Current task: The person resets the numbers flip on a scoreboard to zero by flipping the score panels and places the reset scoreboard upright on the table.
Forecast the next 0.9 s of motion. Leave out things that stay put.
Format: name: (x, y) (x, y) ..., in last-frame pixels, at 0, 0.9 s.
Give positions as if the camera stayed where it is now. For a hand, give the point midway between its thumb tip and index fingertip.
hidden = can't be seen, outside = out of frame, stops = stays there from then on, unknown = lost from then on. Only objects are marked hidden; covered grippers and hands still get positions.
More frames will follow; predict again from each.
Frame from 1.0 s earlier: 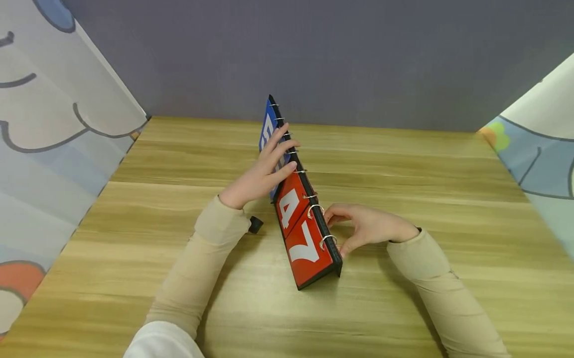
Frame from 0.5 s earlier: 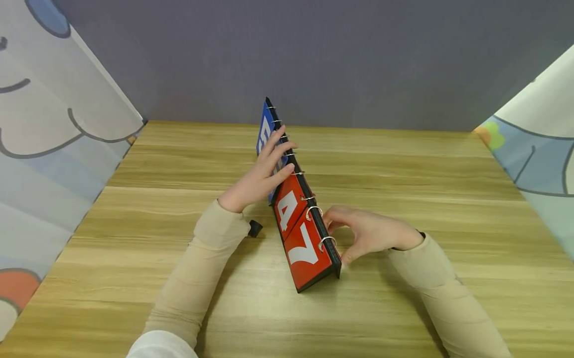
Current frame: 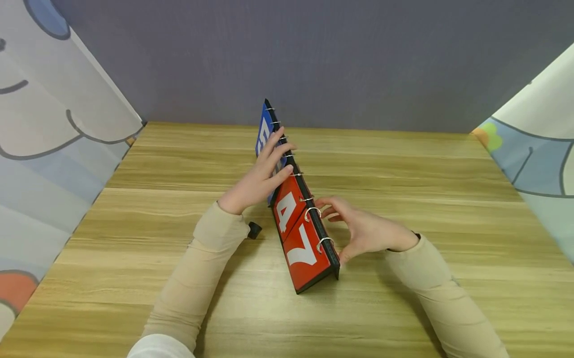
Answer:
right hand: (324, 237) (339, 244)

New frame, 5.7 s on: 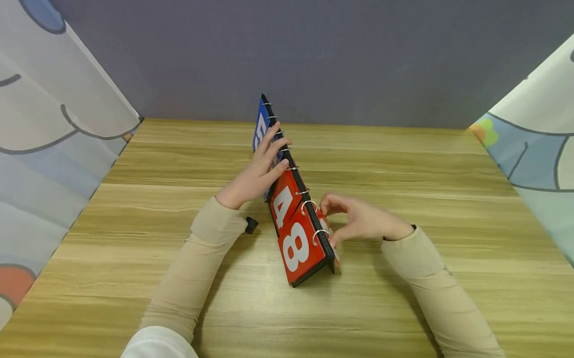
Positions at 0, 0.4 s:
red score card with 8 and 9 on its two sides: (329, 236) (346, 231)
right hand: (327, 234) (346, 218)

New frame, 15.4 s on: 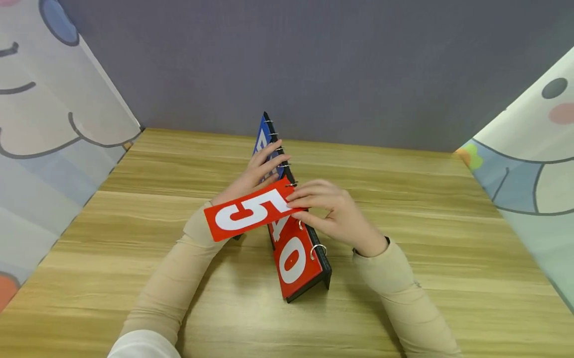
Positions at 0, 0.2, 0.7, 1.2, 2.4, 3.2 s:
red score card with 4 and 5 on its two sides: (254, 210) (258, 216) (266, 220) (268, 220) (284, 209) (284, 209)
left hand: (284, 166) (284, 166) (284, 166) (283, 166) (301, 245) (320, 277)
right hand: (291, 213) (289, 217) (294, 226) (296, 226) (305, 197) (322, 198)

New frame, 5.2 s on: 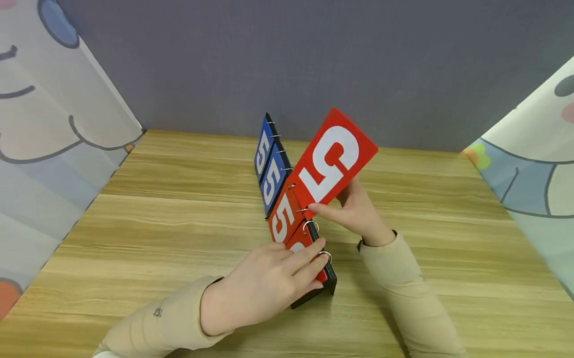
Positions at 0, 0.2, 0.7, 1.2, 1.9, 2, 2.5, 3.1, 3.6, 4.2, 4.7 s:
red score card with 5 and 6 on its two sides: hidden (313, 164) (254, 214) (285, 217) stops
red score card with a white 6: hidden hidden hidden hidden hidden hidden hidden (308, 199) (331, 200) (330, 198) (339, 195)

